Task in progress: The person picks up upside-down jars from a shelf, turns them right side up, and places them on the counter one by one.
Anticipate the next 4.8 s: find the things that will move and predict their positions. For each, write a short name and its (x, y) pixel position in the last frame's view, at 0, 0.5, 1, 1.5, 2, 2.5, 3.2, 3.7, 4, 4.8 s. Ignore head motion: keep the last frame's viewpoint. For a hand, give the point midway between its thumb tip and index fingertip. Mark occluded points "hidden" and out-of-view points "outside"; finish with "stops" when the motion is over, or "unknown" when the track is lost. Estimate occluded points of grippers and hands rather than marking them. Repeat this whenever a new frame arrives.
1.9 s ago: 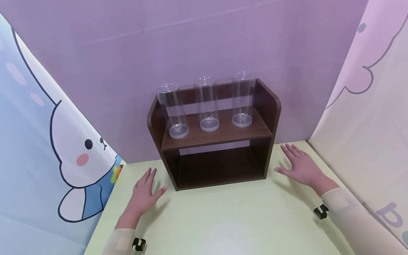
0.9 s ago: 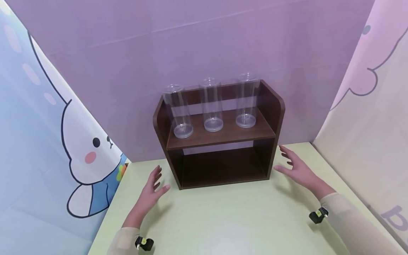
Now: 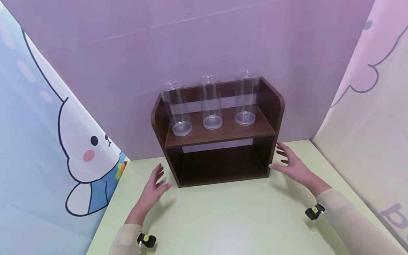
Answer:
left hand: (165, 173) (166, 173) (166, 172) (164, 172) (161, 168) (171, 163) (181, 134) (178, 116) (177, 110) (178, 109)
right hand: (273, 153) (266, 149) (262, 146) stops

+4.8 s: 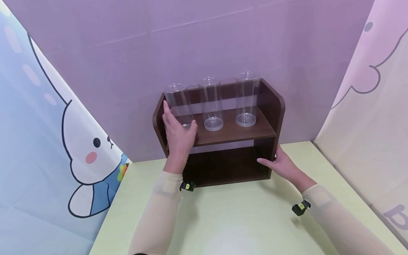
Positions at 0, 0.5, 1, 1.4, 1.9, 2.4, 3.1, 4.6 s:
clear plastic jar: (181, 109) (184, 112) (189, 121) (194, 131) (199, 145) (208, 159) (212, 169) (224, 179)
left hand: (179, 110) (181, 113) (187, 123) (191, 133) (197, 147) (207, 164) (210, 172) (220, 182)

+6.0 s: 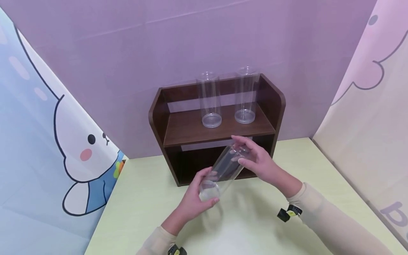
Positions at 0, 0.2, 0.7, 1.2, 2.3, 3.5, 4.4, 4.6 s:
clear plastic jar: (223, 172) (223, 169) (219, 168) (218, 170) (193, 182) (181, 183) (185, 184) (185, 183)
left hand: (215, 184) (210, 182) (199, 173) (196, 172) (186, 171) (181, 170) (187, 171) (186, 171)
right hand: (234, 149) (237, 150) (238, 160) (237, 165) (241, 173) (242, 176) stops

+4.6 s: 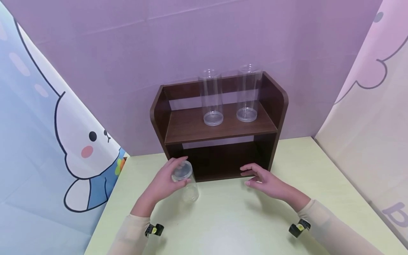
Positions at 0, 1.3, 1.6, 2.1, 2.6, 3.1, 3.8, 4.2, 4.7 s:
left hand: (187, 169) (167, 158) (164, 150) (169, 147) stops
right hand: (242, 177) (242, 179) (243, 179) (243, 180) (242, 168) (234, 135) (215, 103) (213, 101) (211, 103)

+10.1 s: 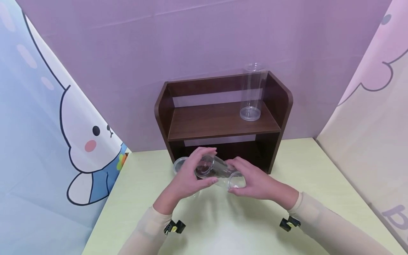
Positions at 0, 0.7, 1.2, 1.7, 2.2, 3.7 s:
clear plastic jar: (220, 172) (222, 171) (224, 169) (226, 169) (227, 168) (228, 162)
left hand: (216, 165) (212, 166) (209, 169) (210, 174) stops
right hand: (225, 179) (230, 175) (235, 172) (237, 171) (239, 166) (248, 150)

